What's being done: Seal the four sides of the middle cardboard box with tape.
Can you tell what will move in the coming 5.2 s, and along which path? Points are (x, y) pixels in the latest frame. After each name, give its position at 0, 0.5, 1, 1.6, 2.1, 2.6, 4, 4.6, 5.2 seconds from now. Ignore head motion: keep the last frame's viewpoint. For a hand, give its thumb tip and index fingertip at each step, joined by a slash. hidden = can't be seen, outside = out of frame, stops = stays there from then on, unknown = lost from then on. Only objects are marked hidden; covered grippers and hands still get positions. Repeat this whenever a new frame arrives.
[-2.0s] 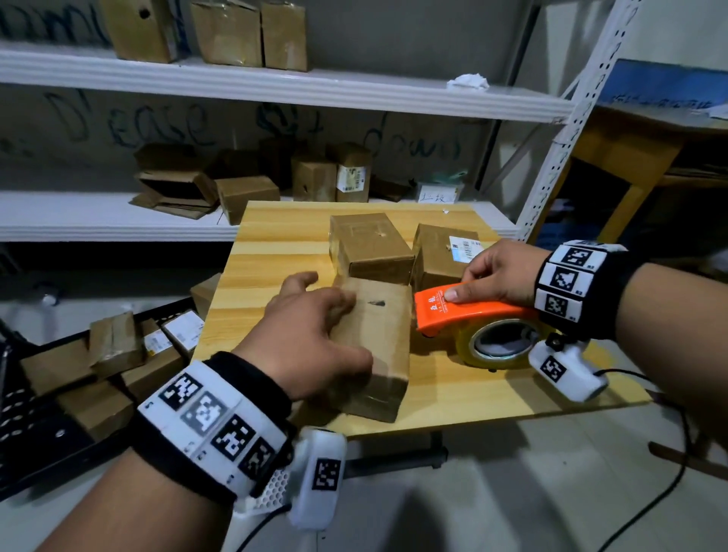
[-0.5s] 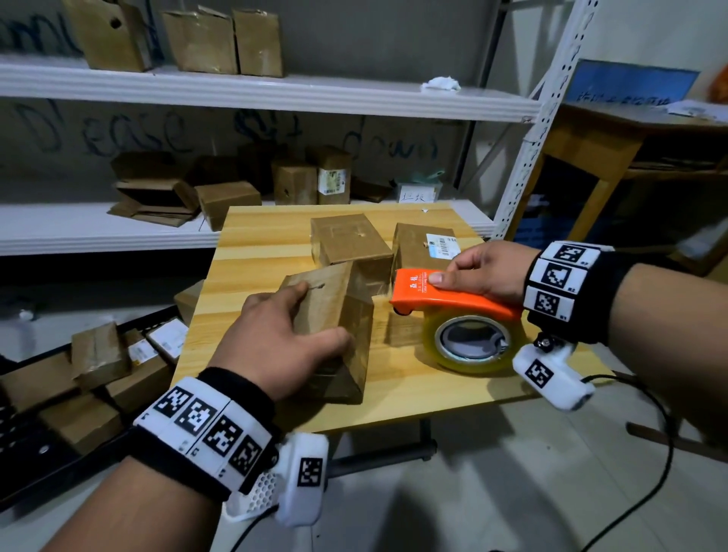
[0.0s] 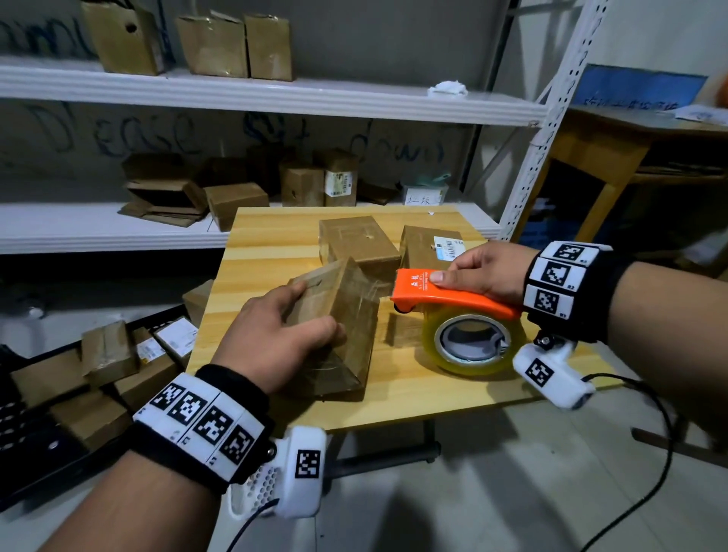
tan cardboard box with small hole: (331, 327) (317, 323) (304, 311) (292, 319) (298, 318) (299, 317) (305, 328) (290, 320) (279, 316)
orange tape dispenser: (461, 319) (425, 325) (401, 320) (379, 306) (412, 315) (444, 335) (471, 342) (420, 339) (397, 339)
left hand: (340, 325)/(307, 278) (326, 306)/(299, 275) (290, 291)/(295, 252) (313, 325)/(268, 272) (313, 325)/(268, 271) (314, 323)/(269, 273) (309, 306)/(273, 287) (281, 297)/(273, 305) (260, 289)/(252, 249)
right hand: (427, 276)/(438, 294) (386, 282)/(410, 301) (360, 272)/(390, 281) (342, 257)/(379, 271) (367, 271)/(399, 285) (404, 286)/(434, 306) (427, 297)/(453, 316) (378, 292)/(410, 311) (361, 289)/(390, 301)

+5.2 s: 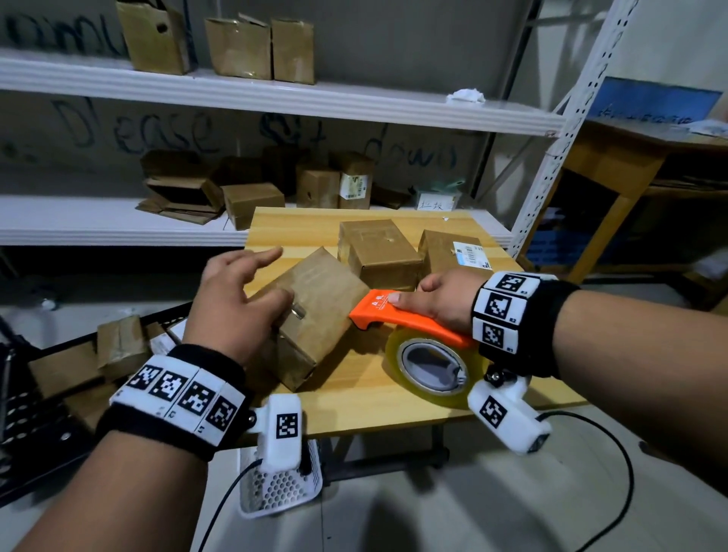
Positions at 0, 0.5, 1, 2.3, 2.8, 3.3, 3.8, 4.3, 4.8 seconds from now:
tan cardboard box with small hole: (307, 315) (312, 318) (318, 319) (323, 321) (309, 313) (311, 320) (317, 320) stops
orange tape dispenser: (422, 343) (402, 332) (436, 352) (443, 347) (413, 338) (402, 330) (429, 344) (458, 363) (439, 356)
left hand: (290, 287)/(283, 248) (337, 338)/(287, 290) (339, 336)/(292, 286) (323, 293)/(300, 299) (298, 276)/(301, 258) (331, 324)/(292, 278) (336, 322)/(296, 280) (339, 322)/(299, 281) (336, 309)/(294, 279)
right hand: (389, 292)/(414, 305) (372, 280)/(399, 289) (400, 300)/(427, 321) (407, 291)/(436, 314) (383, 280)/(409, 305) (371, 273)/(398, 297) (392, 289)/(423, 312) (421, 308)/(451, 331) (401, 302)/(431, 324)

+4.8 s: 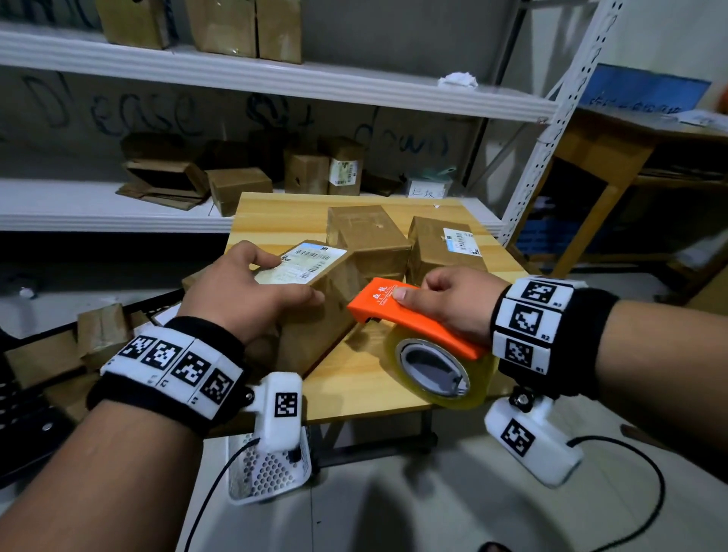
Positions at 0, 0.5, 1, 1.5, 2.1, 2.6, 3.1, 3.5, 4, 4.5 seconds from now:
tan cardboard box with small hole: (303, 305) (302, 305) (297, 294) (296, 288) (308, 311) (316, 315) (323, 317) (328, 317) (333, 318) (340, 319)
orange tape dispenser: (427, 341) (402, 336) (384, 319) (383, 312) (392, 309) (406, 313) (447, 337) (451, 355) (452, 357) (481, 368)
left hand: (323, 295)/(280, 264) (319, 277)/(279, 264) (291, 259)/(293, 231) (310, 343)/(281, 239) (339, 328)/(280, 252) (348, 327)/(296, 287) (350, 325)/(294, 289) (350, 328)/(308, 243) (356, 320)/(359, 263) (359, 319)/(357, 267)
right hand: (388, 288)/(419, 310) (370, 281)/(399, 305) (355, 259)/(383, 283) (355, 248)/(385, 281) (359, 253)/(388, 267) (373, 254)/(403, 269) (409, 278)/(435, 301) (409, 298)/(435, 319) (410, 303)/(434, 326) (432, 308)/(458, 333)

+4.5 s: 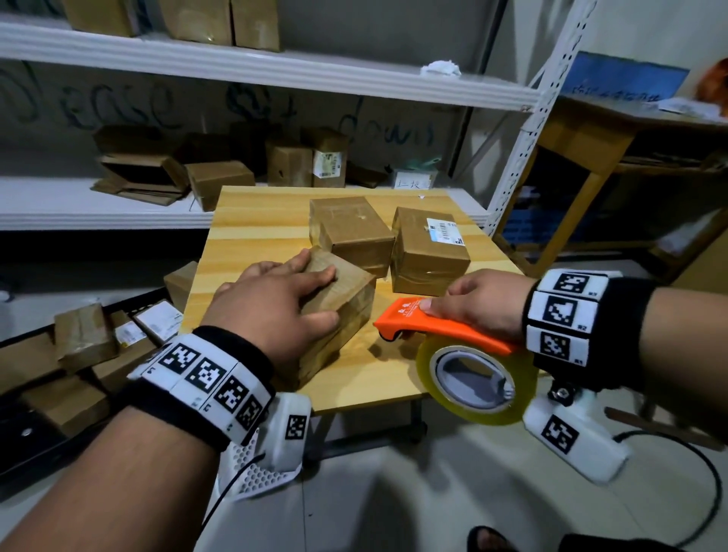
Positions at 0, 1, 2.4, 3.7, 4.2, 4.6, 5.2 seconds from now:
orange tape dispenser: (462, 356) (452, 304) (474, 314) stops
left hand: (340, 311)/(337, 258) (340, 308)/(337, 257) (348, 319)/(343, 261) (346, 327)/(344, 258) (346, 327)/(344, 258) (348, 327)/(342, 258) (338, 343)/(305, 254)
right hand: (413, 298)/(440, 322) (433, 298)/(452, 280) (344, 310)/(373, 295) (353, 316)/(355, 319) (351, 310)/(363, 311) (352, 303)/(347, 324) (338, 274)/(354, 266)

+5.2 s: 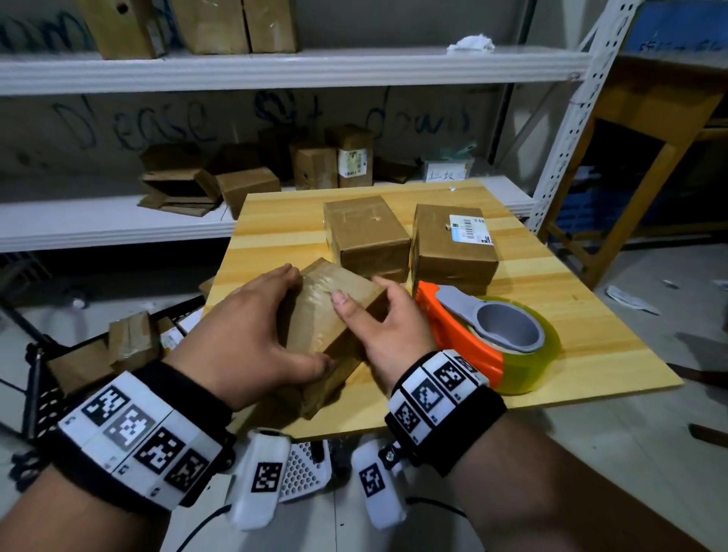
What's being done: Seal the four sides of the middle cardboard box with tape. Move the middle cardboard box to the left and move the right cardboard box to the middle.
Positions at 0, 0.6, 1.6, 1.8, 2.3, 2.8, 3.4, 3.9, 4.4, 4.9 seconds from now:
tan cardboard box with small hole: (321, 330) (322, 330) (322, 335) (327, 361) (326, 364) (324, 367) (327, 346) (289, 321) (284, 295) (283, 256)
left hand: (334, 366)/(304, 266) (333, 355)/(316, 261) (353, 343)/(316, 274) (317, 281)/(319, 295) (315, 291)/(320, 296) (286, 258)/(315, 297) (287, 283)/(302, 290) (264, 272)/(236, 248) (290, 317)/(289, 280) (269, 272)/(273, 242)
right hand: (335, 288)/(362, 275) (361, 290)/(360, 275) (359, 319)/(359, 286) (373, 274)/(357, 299) (358, 286)/(353, 305) (380, 270)/(380, 269) (399, 273)/(390, 281) (313, 333)/(336, 303) (354, 286)/(356, 284) (389, 273)/(393, 274)

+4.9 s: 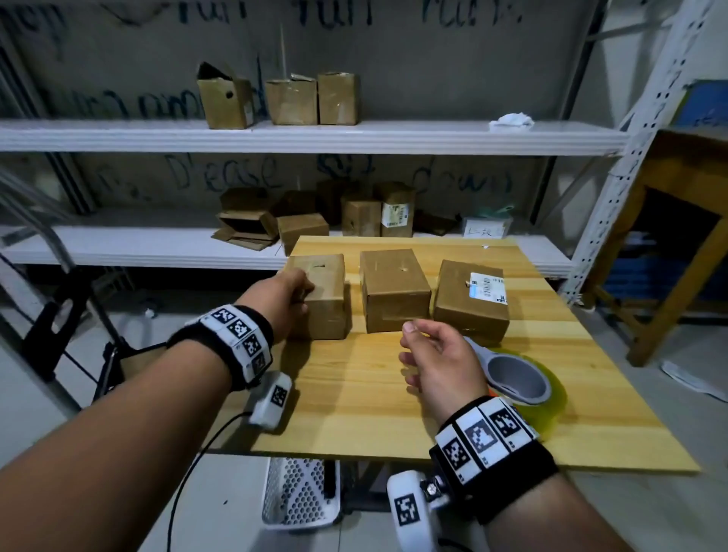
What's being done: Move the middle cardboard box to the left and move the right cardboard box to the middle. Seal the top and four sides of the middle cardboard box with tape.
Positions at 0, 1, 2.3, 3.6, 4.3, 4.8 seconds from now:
orange tape dispenser: (514, 385) (514, 385) (485, 373) (495, 326) (479, 369) (469, 380)
plain brown cardboard box: (395, 289) (399, 287) (398, 373) (386, 377) stops
left hand: (304, 306)/(312, 282) (390, 313)/(396, 279) (411, 392)/(401, 358) (389, 412)/(389, 351) (390, 413)/(390, 354) (394, 408)/(381, 352)
right hand: (401, 319)/(406, 320) (475, 294)/(451, 312) (453, 391)/(482, 351) (499, 306)/(512, 291) (461, 366)/(495, 353) (440, 322)/(463, 319)

